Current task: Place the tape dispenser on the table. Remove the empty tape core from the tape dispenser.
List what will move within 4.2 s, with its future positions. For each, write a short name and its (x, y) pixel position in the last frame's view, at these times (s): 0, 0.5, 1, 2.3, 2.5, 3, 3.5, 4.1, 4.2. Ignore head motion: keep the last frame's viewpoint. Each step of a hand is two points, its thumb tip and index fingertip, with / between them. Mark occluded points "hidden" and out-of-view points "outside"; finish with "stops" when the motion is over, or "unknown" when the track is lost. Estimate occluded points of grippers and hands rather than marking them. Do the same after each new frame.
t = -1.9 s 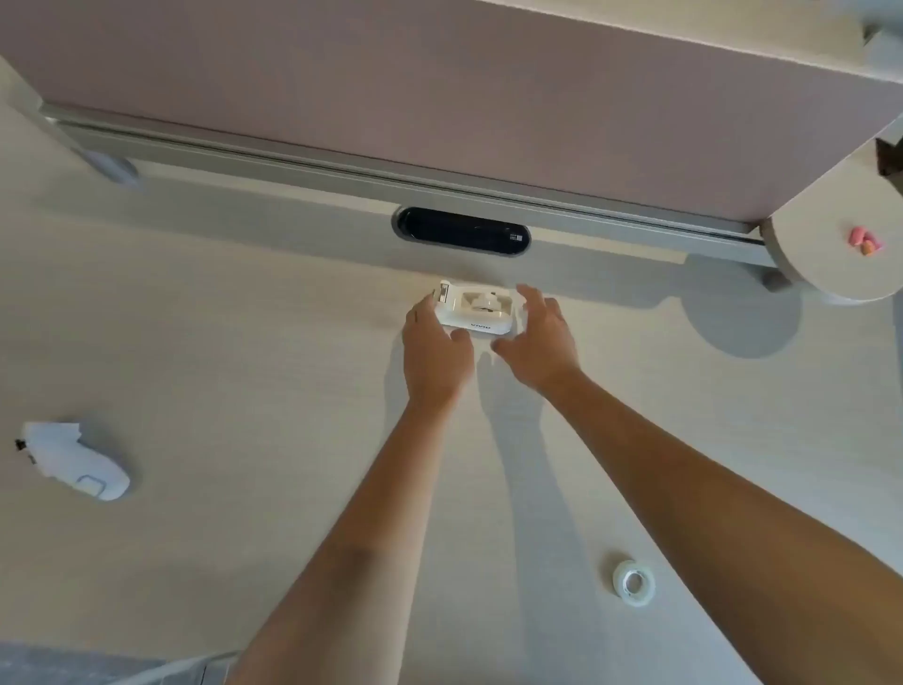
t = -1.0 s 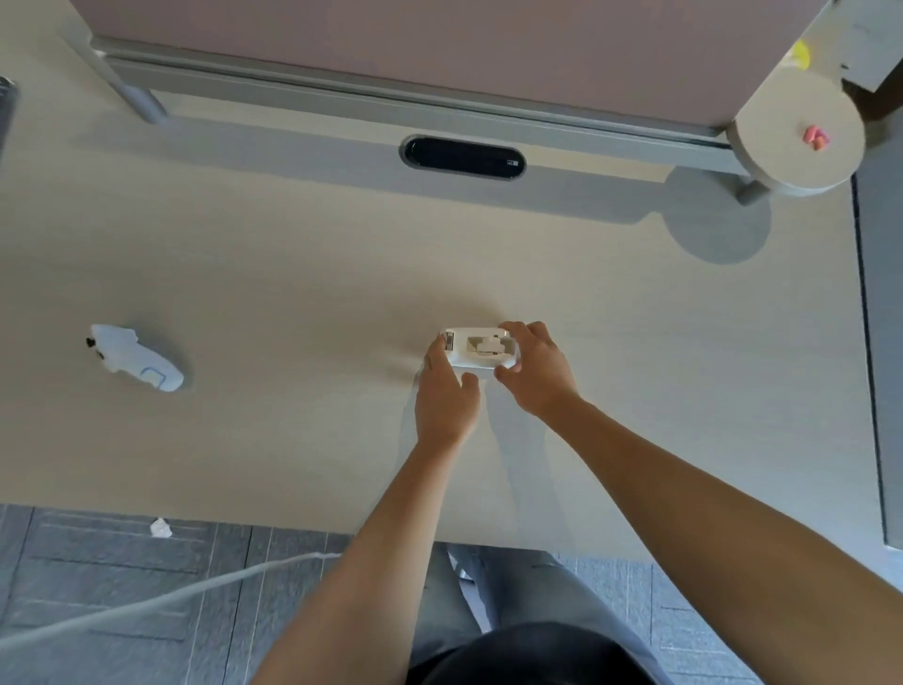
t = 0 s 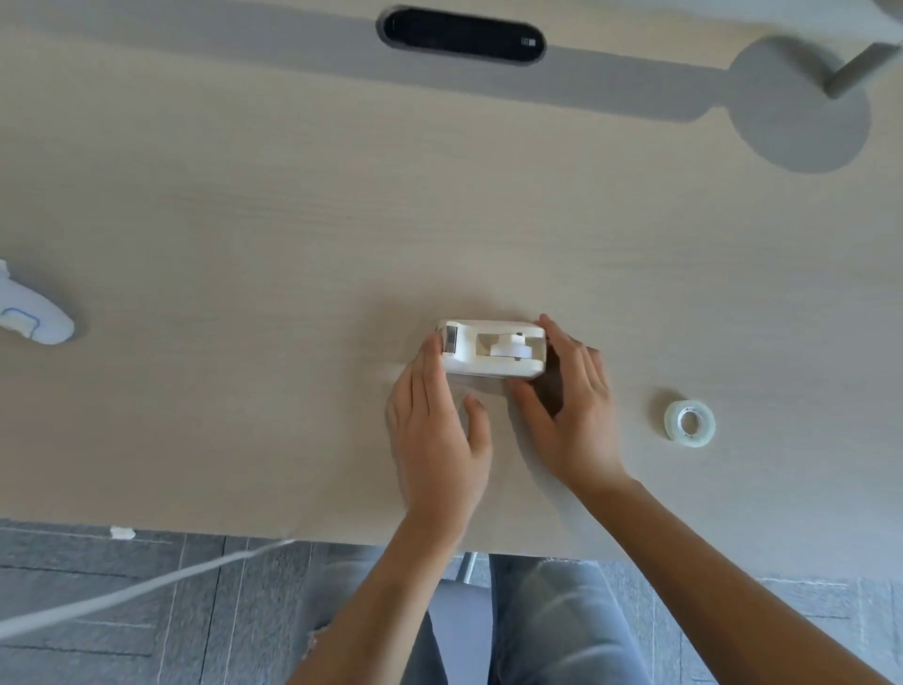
empty white tape core ring: (511, 347) (513, 342) hidden (547, 465) (552, 494) (545, 494) (548, 483) (534, 496) (523, 511)
small square white spindle: (511, 345) (512, 351) hidden (547, 484) (552, 515) (546, 514) (549, 501) (534, 516) (522, 531)
left hand: (463, 396)/(431, 340) (483, 404)/(429, 350) (485, 433)/(483, 380) (527, 480)/(538, 470) (531, 500)/(543, 489) (528, 504)/(536, 503) (532, 493)/(541, 490) (520, 507)/(529, 504) (507, 517)/(516, 528)
right hand: (519, 380)/(549, 323) (522, 385)/(543, 328) (531, 379)/(530, 351) (570, 487)/(556, 494) (574, 553)/(560, 517) (567, 531)/(552, 513) (571, 525)/(552, 496) (554, 545)/(537, 510) (541, 551)/(527, 532)

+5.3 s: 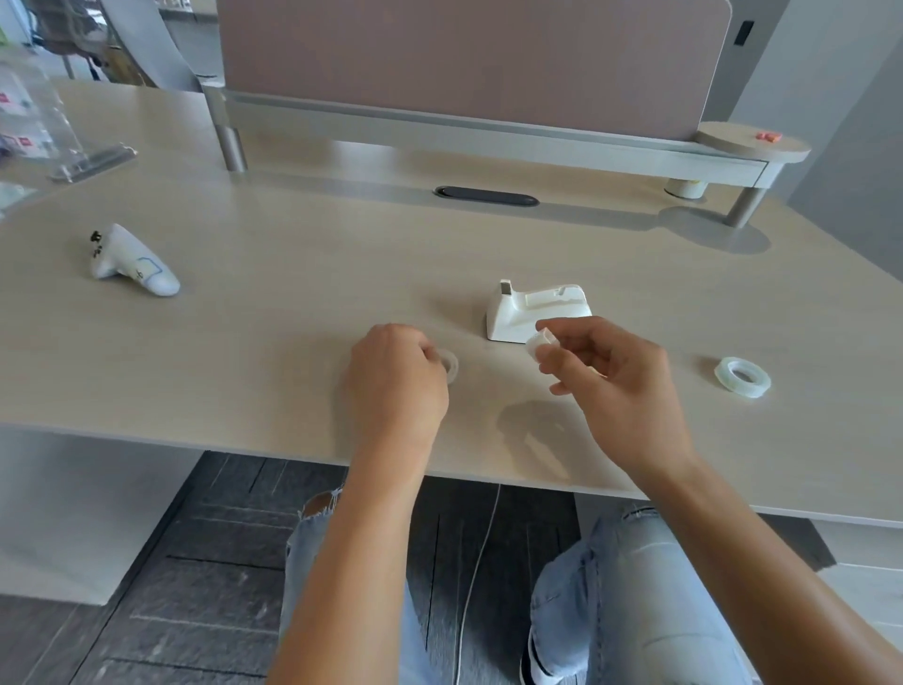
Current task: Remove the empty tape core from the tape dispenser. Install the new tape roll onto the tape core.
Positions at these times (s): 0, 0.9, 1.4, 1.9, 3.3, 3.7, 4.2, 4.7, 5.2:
small square white spindle: (542, 343) (870, 423) (854, 411) (859, 413) (762, 362) (773, 361) (769, 379) (740, 358) (701, 332)
full roll of clear tape: (742, 376) (742, 376) (754, 376) (765, 375) (749, 355) (770, 356) (782, 372) (746, 353) (704, 332)
left hand: (420, 359)/(439, 370) (734, 398)/(727, 365) (710, 371)/(739, 366) (748, 384)/(751, 381) (724, 372)/(746, 354) (746, 374)/(772, 354) (758, 388)/(789, 374) (732, 365)/(749, 352) (685, 342)/(710, 329)
right hand: (546, 345)/(540, 335) (871, 422)/(867, 415) (853, 411)/(849, 401) (860, 410)/(854, 403) (779, 377)/(783, 354) (782, 381)/(796, 354) (798, 389)/(788, 366) (774, 362)/(753, 351) (726, 326)/(712, 326)

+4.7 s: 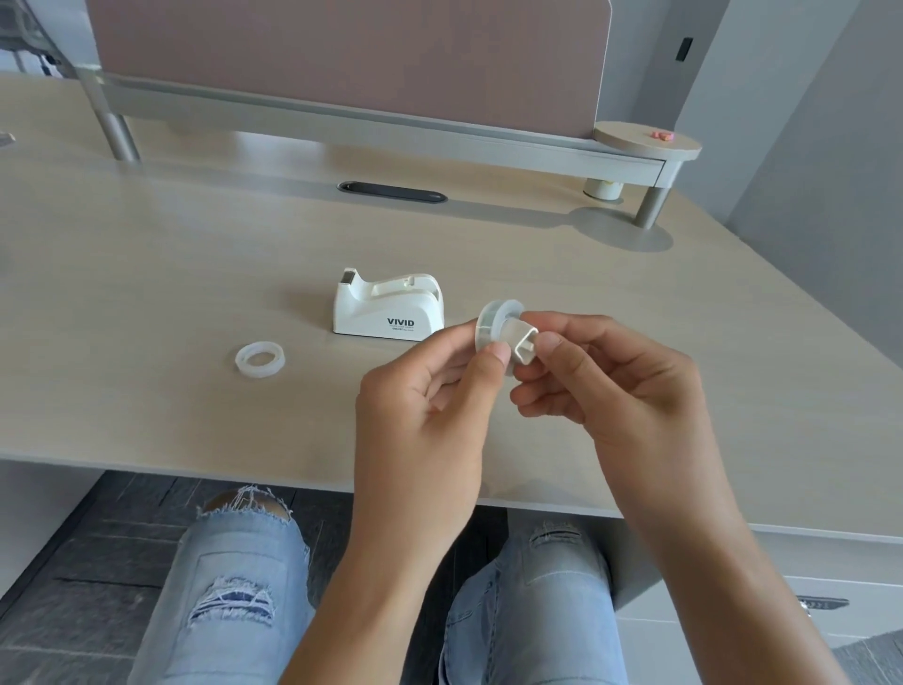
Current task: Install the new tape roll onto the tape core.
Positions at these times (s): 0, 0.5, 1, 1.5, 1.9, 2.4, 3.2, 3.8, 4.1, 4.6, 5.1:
small square white spindle: (519, 340) (482, 313) (483, 321) (472, 326) (463, 315) (465, 327) (466, 321) (460, 327) (464, 325) (484, 350) (476, 349)
full roll of clear tape: (499, 332) (467, 311) (467, 315) (456, 319) (444, 308) (451, 322) (464, 320) (459, 328) (464, 326) (482, 348) (474, 347)
left hand: (497, 347)/(518, 333) (459, 323)/(486, 309) (458, 325)/(483, 317) (446, 317)/(473, 318) (443, 311)/(475, 311) (443, 317)/(474, 319) (456, 328)/(464, 320) (450, 331)/(458, 323) (453, 330)/(461, 320) (470, 356)/(471, 347) (466, 356)/(467, 348)
right hand: (554, 345)/(529, 332) (506, 306)/(492, 306) (509, 313)/(494, 315) (491, 317)/(476, 310) (490, 310)/(476, 308) (492, 323)/(474, 310) (490, 326)/(478, 322) (482, 333)/(473, 327) (484, 328)/(477, 326) (498, 344)/(478, 354) (488, 345)/(472, 348)

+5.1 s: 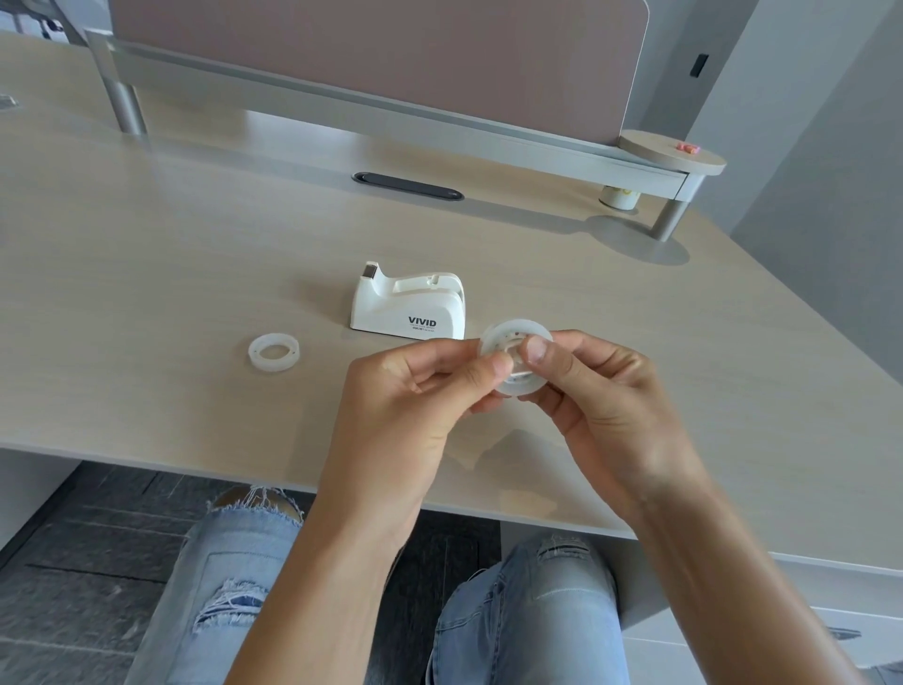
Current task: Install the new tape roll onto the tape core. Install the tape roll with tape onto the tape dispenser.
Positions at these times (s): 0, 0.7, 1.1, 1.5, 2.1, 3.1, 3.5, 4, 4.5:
small square white spindle: (518, 357) (454, 246) (442, 272) (437, 280) (430, 285) hidden hidden hidden hidden
full roll of clear tape: (516, 356) (456, 241) (444, 267) (439, 274) (429, 278) (430, 277) (439, 277) stops
left hand: (509, 365)/(507, 356) (417, 303)/(401, 276) (422, 302)/(408, 275) (429, 310)/(412, 284) (426, 318)/(408, 286) (412, 263)/(413, 248) (405, 266)/(394, 291) (410, 257)/(430, 270) (420, 262)/(431, 267)
right hand: (533, 355)/(510, 355) (459, 244)/(461, 237) (449, 273)/(452, 267) (442, 279)/(441, 270) (442, 275)/(436, 275) (464, 284)/(449, 255) (451, 274)/(450, 266) (453, 280)/(453, 272) (457, 281)/(455, 274)

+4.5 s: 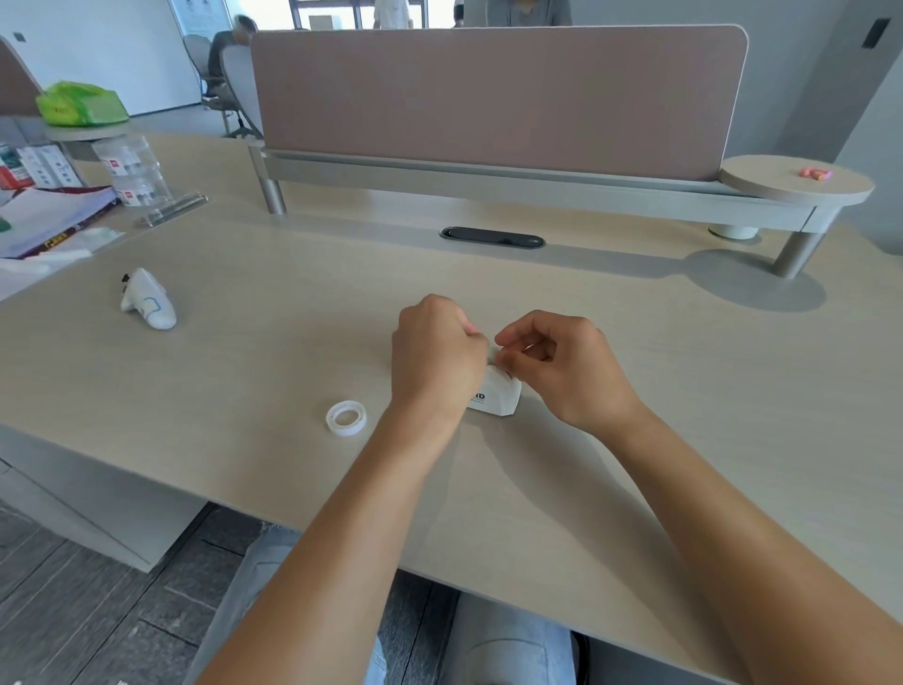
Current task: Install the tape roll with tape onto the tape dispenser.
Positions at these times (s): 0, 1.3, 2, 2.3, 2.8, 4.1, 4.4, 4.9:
white VIVID tape dispenser: (492, 388) (463, 383) (468, 388) (465, 384) (463, 384) (453, 378) (445, 377) (445, 377)
full roll of clear tape: (492, 353) (481, 354) (482, 355) (480, 356) (483, 356) (459, 357) stops
left hand: (467, 342)/(479, 345) (437, 318)/(458, 296) (448, 338)/(466, 344) (443, 330)/(449, 350) (433, 331)/(439, 341) (382, 334)/(378, 318) (375, 345)/(372, 328) (364, 341)/(379, 318)
right hand: (505, 356)/(503, 349) (459, 367)/(482, 336) (459, 370)/(481, 341) (460, 369)/(481, 340) (458, 368)/(481, 343) (445, 331)/(469, 324) (451, 319)/(458, 326) (428, 334)/(447, 328)

